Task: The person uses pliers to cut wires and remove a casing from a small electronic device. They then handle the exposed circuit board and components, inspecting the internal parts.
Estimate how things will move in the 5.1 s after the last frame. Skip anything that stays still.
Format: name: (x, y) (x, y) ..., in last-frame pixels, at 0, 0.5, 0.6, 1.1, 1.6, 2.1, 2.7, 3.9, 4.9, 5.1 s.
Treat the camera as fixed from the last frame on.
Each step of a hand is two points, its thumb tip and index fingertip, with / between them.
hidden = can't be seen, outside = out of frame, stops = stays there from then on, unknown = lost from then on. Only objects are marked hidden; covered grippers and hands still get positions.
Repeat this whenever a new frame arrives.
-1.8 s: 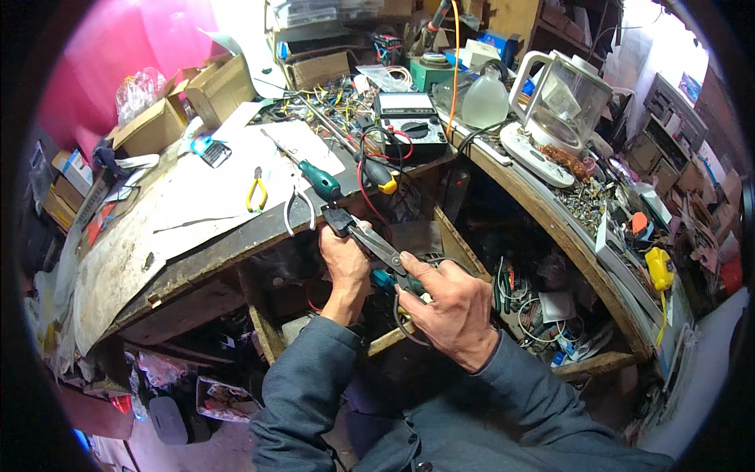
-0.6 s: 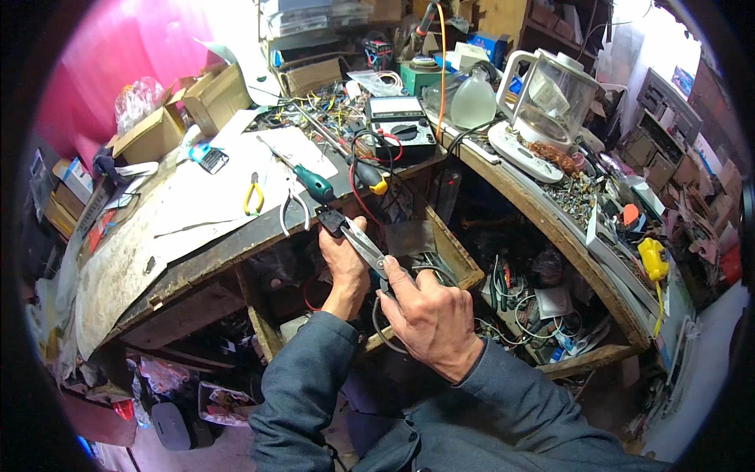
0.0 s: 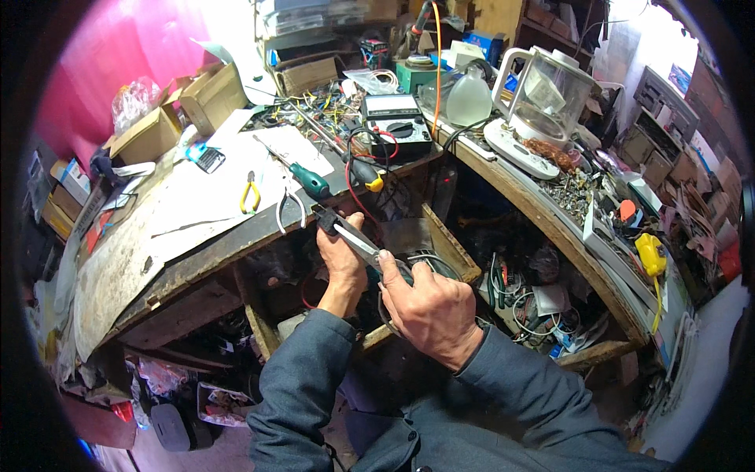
black power adapter casing: (329, 223) (329, 222) (329, 223) (328, 221) (329, 221) (330, 222) (330, 221) (319, 224) (324, 265) (298, 306)
black adapter plug cover: (323, 214) (323, 212) (323, 212) (322, 210) (322, 211) (325, 212) (324, 211) hidden (357, 213) (334, 244)
large metal scissors: (380, 260) (381, 243) (385, 234) (385, 251) (388, 244) (390, 228) (376, 239) hidden (348, 137) (348, 137)
small circuit board with cord: hidden hidden hidden hidden hidden hidden hidden hidden (324, 265) (298, 306)
left hand: (358, 214)/(344, 215) (345, 216)/(353, 225) (350, 217)/(353, 225) (348, 216)/(348, 220) (352, 219)/(352, 223) (354, 220)/(359, 222) (354, 219)/(355, 222) (357, 221)/(345, 214) (365, 275)/(342, 261) (342, 312)/(321, 296)
right hand: (389, 292)/(387, 254) (390, 266)/(406, 249) (396, 254)/(404, 233) (391, 277)/(391, 241) (400, 273)/(394, 238) (409, 249)/(392, 220) (386, 262)/(378, 227) (319, 173)/(312, 166) (374, 213)/(369, 202) (357, 241)/(347, 232)

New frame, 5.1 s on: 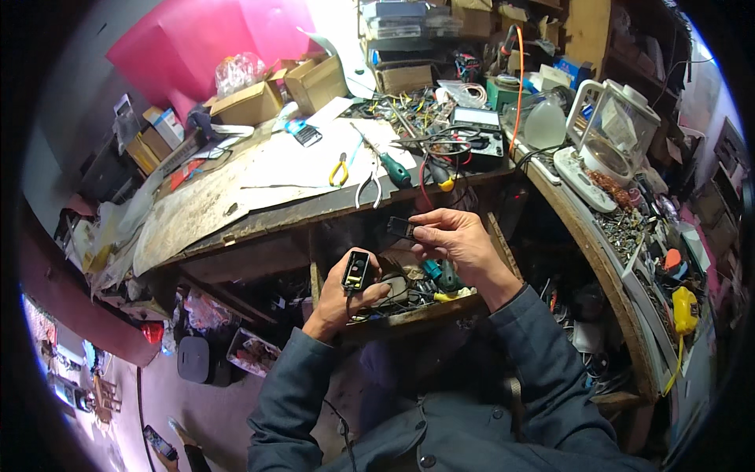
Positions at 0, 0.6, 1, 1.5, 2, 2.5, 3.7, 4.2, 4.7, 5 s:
black power adapter casing: (355, 271) (344, 286) (344, 287) (344, 287) (341, 286) (343, 283) (333, 281) (338, 280) (339, 283) (341, 285)
black adapter plug cover: (400, 228) (384, 249) (378, 247) (356, 170) (346, 168) stops
white-handled long-nose pliers: (370, 182) (370, 182) (370, 182) (370, 182) (370, 182) (370, 182) (375, 179) (412, 200) (370, 288) (367, 289)
small circuit board with cord: (355, 271) (344, 286) (344, 287) (344, 288) (339, 287) (344, 284) (336, 281) (341, 279) stops
left hand: (391, 287)/(377, 269) (374, 297)/(361, 283) (375, 299)/(360, 284) (378, 298)/(360, 276) (374, 297)/(361, 279) (378, 294)/(356, 272) (364, 281)/(334, 264) (367, 283)/(336, 266) (360, 295)/(337, 268) (360, 293)/(338, 266)
right hand: (419, 229)/(413, 220) (404, 250)/(396, 243) (398, 247)/(391, 241) (370, 174)/(370, 164) (352, 181)/(353, 177) (380, 172)/(381, 165) (383, 172)/(389, 176) (412, 215)/(411, 210) (400, 311)/(399, 295) (396, 311)/(397, 298)

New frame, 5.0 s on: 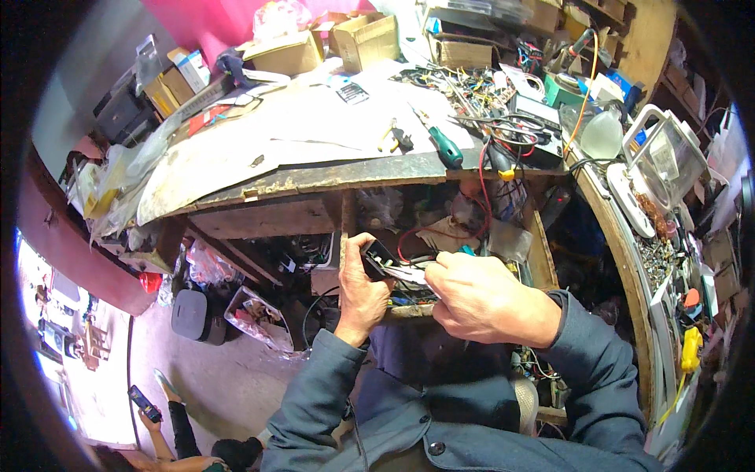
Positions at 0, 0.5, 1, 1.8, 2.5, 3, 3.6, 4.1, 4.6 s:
black power adapter casing: (375, 261) (382, 262) (380, 264) (387, 264) (399, 266) (405, 269) (407, 270) (402, 265) (391, 261)
white-handled long-nose pliers: (415, 274) (422, 271) (422, 275) (433, 269) (454, 264) (453, 266) (454, 269) (449, 261) (440, 278)
left hand: (393, 273)/(375, 241) (394, 272)/(379, 243) (394, 272)/(378, 245) (399, 273)/(385, 248) (410, 283)/(395, 262) (409, 285)/(395, 259) (410, 283)/(401, 259) (413, 280)/(395, 262) (405, 273)/(384, 262)
right hand: (440, 301)/(443, 288) (448, 292)/(452, 285) (454, 295)/(455, 287) (468, 290)/(469, 282) (470, 278)/(482, 264) (475, 283)/(488, 268) (478, 286)/(492, 268) (464, 280)/(487, 262) (453, 299)/(473, 294)

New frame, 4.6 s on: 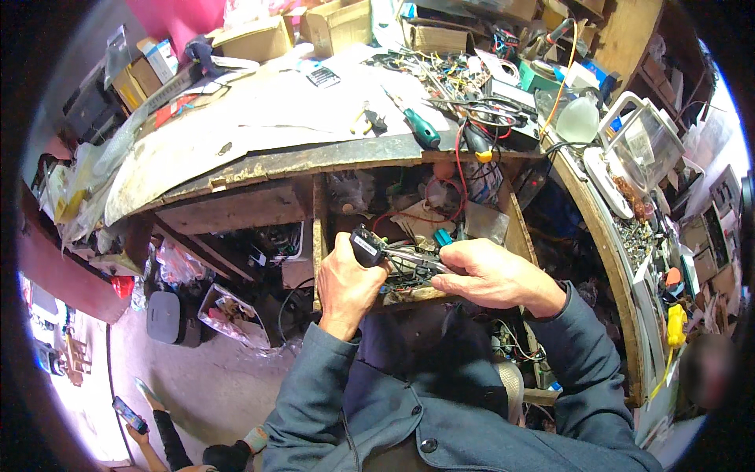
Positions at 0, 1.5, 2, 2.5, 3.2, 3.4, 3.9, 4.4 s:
black power adapter casing: (367, 248) (360, 250) (375, 258) (384, 263) (370, 249) (363, 246) (346, 246) (353, 254)
white-handled long-nose pliers: (422, 262) (427, 264) (428, 268) (436, 264) (430, 249) (427, 245) (427, 253) (415, 286)
small circuit board with cord: hidden (366, 246) (381, 254) (393, 261) (381, 235) (378, 230) (353, 230) (362, 242)
left hand: (381, 260)/(360, 249) (374, 257)/(355, 236) (368, 266)/(369, 235) (383, 264)/(381, 237) (386, 259)/(365, 239) (394, 255)/(365, 229) (388, 257)/(360, 232) (396, 273)/(374, 240)
right hand: (435, 283)/(455, 278) (443, 289)/(462, 285) (451, 286)/(455, 281) (469, 275)/(469, 265) (460, 263)/(469, 256) (456, 264)/(462, 258) (435, 283)/(454, 272) (428, 310)/(445, 304)

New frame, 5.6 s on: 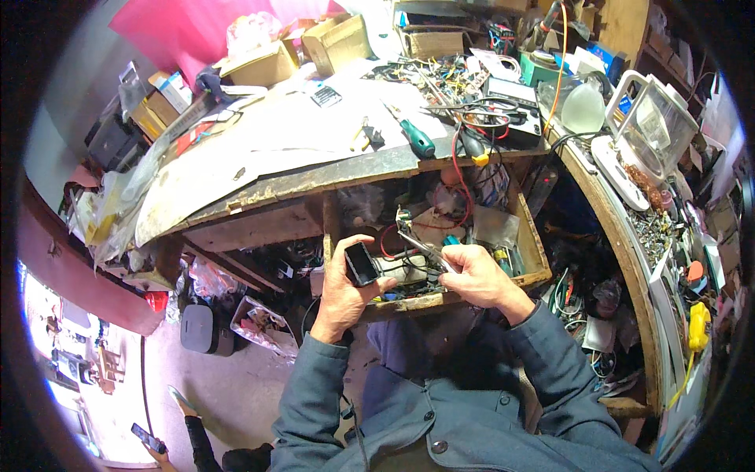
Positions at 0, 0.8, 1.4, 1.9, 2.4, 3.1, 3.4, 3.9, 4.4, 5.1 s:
black power adapter casing: (361, 264) (303, 148) stops
white-handled long-nose pliers: (434, 254) (423, 260) (428, 278) (423, 269) (488, 235) hidden hidden hidden hidden hidden
small circuit board with cord: (405, 223) (396, 228) (384, 244) (351, 249) (354, 250) (345, 247) (340, 248) (341, 248) (354, 250) (364, 252)
left hand: (398, 284)/(372, 243) (308, 166)/(279, 126) (365, 245)/(382, 248) (345, 262)/(353, 239) (351, 265)/(359, 234) (347, 259)/(343, 234) (347, 261)/(335, 235) (344, 262)/(332, 236) (361, 265)/(350, 240) (380, 267)/(360, 244)
right hand: (444, 276)/(457, 274) (437, 280)/(448, 273) (439, 296)/(446, 283) (450, 286)/(458, 277) (495, 244)/(506, 239) (373, 252)/(378, 239) (376, 258)/(387, 251) (381, 272)/(390, 261) (375, 247)/(381, 246) (374, 255)/(379, 248)

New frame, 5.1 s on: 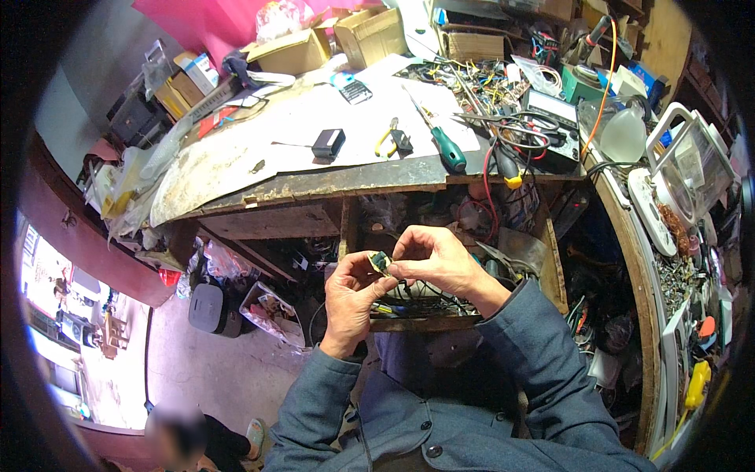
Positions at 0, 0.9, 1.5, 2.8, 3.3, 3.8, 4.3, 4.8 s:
left hand: (394, 281)/(377, 254) (367, 272)/(380, 253) (391, 274)/(369, 254) (366, 268)/(365, 254) (367, 271)/(365, 255) (389, 284)/(367, 253) (382, 280)/(368, 254) (379, 277)/(364, 251)
right hand: (390, 268)/(396, 261) (391, 260)/(390, 255) (400, 256)/(400, 260) stops

